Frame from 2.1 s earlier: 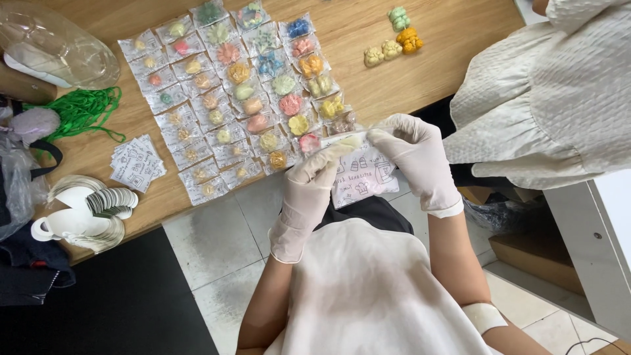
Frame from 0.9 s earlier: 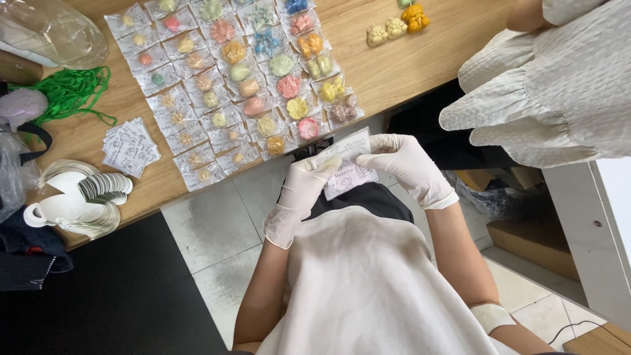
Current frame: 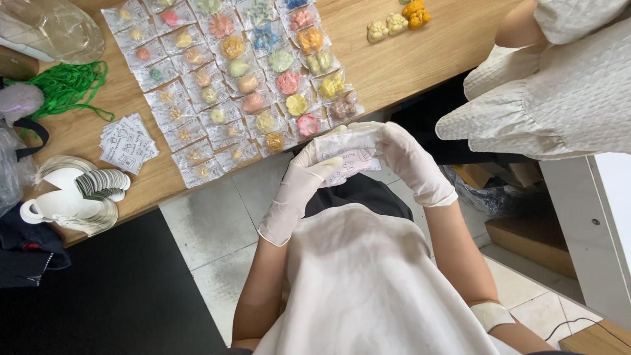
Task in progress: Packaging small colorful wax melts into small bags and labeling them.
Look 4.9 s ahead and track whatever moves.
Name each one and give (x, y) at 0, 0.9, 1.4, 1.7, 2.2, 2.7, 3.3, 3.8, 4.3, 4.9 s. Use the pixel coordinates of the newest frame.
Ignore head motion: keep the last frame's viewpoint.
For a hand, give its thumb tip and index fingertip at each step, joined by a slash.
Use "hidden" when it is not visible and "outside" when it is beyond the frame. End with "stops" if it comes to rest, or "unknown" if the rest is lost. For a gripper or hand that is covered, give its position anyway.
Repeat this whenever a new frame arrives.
labeled clear bag with pink wax melt: (349, 158) (345, 159) (349, 155) (354, 138) outside outside outside outside outside outside
left hand: (340, 160)/(339, 134) (340, 166)/(346, 148) (348, 171)/(342, 140) (352, 154)/(351, 127) outside (291, 3)/outside (284, 3)/outside (292, 15)/outside (254, 50)/(246, 32) (119, 174)/(89, 172)
right hand: (374, 135)/(353, 129) (371, 163)/(358, 151) (360, 162)/(353, 146) (359, 148)/(354, 128) (384, 135)/(376, 123) (383, 147)/(376, 144) (386, 145)/(376, 145) (386, 143)/(376, 143) (370, 144)/(359, 141) (352, 160)/(341, 156)

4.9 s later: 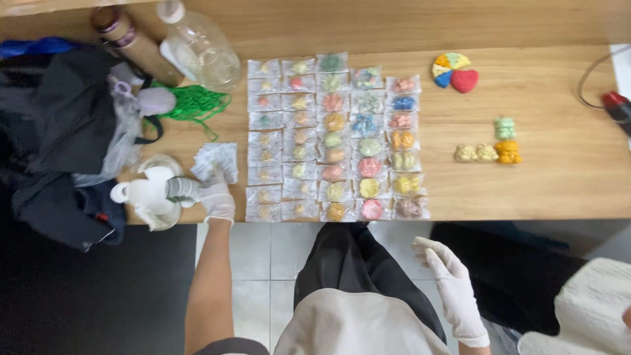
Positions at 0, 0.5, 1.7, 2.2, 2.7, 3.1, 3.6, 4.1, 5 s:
clear bag with printed label card: (216, 163) (215, 160) (423, 245) (419, 241) (416, 236) (404, 221) (398, 245) (403, 249) (418, 242)
left hand: (217, 170)/(198, 161) (221, 172)/(220, 174) (406, 252)/(405, 249) (388, 243)/(385, 241) (429, 251)/(417, 225) (410, 238)/(392, 209) (390, 232)/(394, 208) (389, 236)/(389, 203) (409, 223)/(410, 193)
right hand: (429, 251)/(418, 242) (449, 245)/(434, 236) (436, 249)/(435, 237) (462, 246)/(452, 240) (437, 254)/(431, 243) (426, 260)/(430, 249) (413, 264)/(413, 254) (418, 259)/(420, 252) (432, 252)/(445, 235)

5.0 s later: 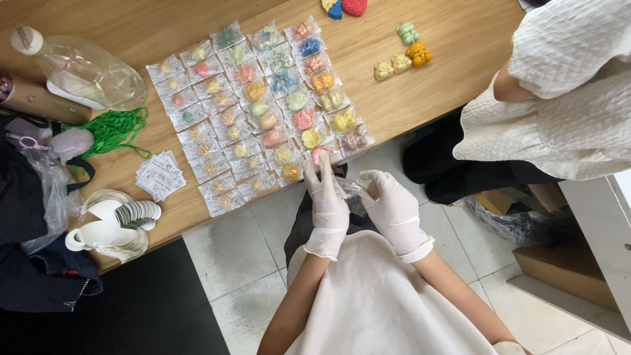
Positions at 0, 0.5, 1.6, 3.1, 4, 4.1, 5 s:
clear bag with printed label card: (343, 190) (315, 201) (315, 199) (351, 213) (308, 157) (307, 157) (279, 116)
left hand: (336, 178)/(324, 151) (307, 199)/(298, 166) (309, 201)/(296, 166) (352, 204)/(326, 186) (307, 157)/(301, 140) (307, 157)/(300, 140) (280, 107)/(275, 93)
right hand: (360, 194)/(364, 174) (346, 152)/(352, 124) (326, 86)/(324, 71) (361, 207)/(358, 196) (367, 207)/(366, 190) (367, 205)/(366, 190) (367, 194)/(365, 180)

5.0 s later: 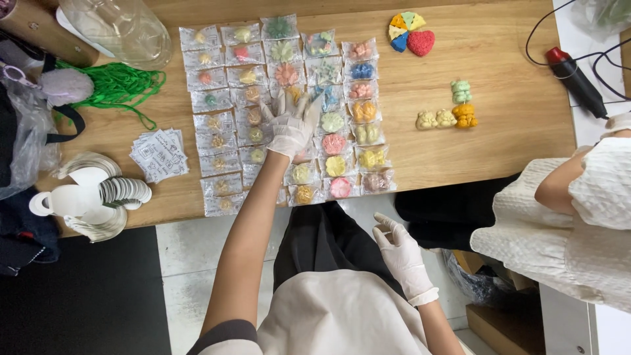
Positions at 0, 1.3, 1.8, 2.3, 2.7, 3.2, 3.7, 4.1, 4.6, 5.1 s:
clear bag with printed label card: (308, 120) (357, 225) (356, 236) (356, 223) (358, 223) (356, 213) (369, 212) (369, 201) (358, 203) (370, 235)
left hand: (312, 112)/(310, 94) (365, 229)/(345, 200) (348, 216)/(341, 180) (355, 222)/(337, 181) (356, 216)/(338, 188) (349, 210)/(334, 184) (364, 210)/(339, 179) (367, 207)/(353, 181) (351, 207)/(336, 185) (363, 215)/(373, 198)
right hand: (375, 233)/(377, 216) (365, 243)/(375, 221) (367, 263)/(377, 254) (364, 251)/(382, 237) (361, 240)/(382, 229) (366, 234)/(376, 231) (378, 235)/(388, 226) (381, 232)/(385, 226) (383, 232)/(385, 225) (387, 243)/(390, 233)

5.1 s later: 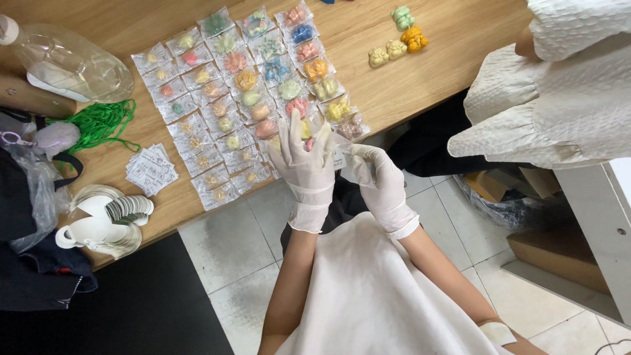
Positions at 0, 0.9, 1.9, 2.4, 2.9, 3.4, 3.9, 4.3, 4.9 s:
clear bag with printed label card: (339, 158) (345, 163) (351, 150) (359, 161) (357, 152) (356, 159) (360, 158) (350, 149) (309, 147)
left hand: (330, 144)/(328, 120) (342, 159)/(323, 135) (358, 160)/(328, 130) (357, 158)/(347, 123) (354, 166)/(344, 126) (343, 141)/(353, 133) (354, 137)/(358, 133) (335, 137)/(338, 133) (288, 135)/(303, 125)
right hand: (357, 160)/(357, 150) (358, 160)/(357, 147) (364, 153)/(364, 143) (362, 158)/(367, 149) (367, 156)/(369, 152) (367, 151)/(367, 144) (366, 147)/(369, 138) (369, 143)/(374, 126) (406, 75)/(425, 45)

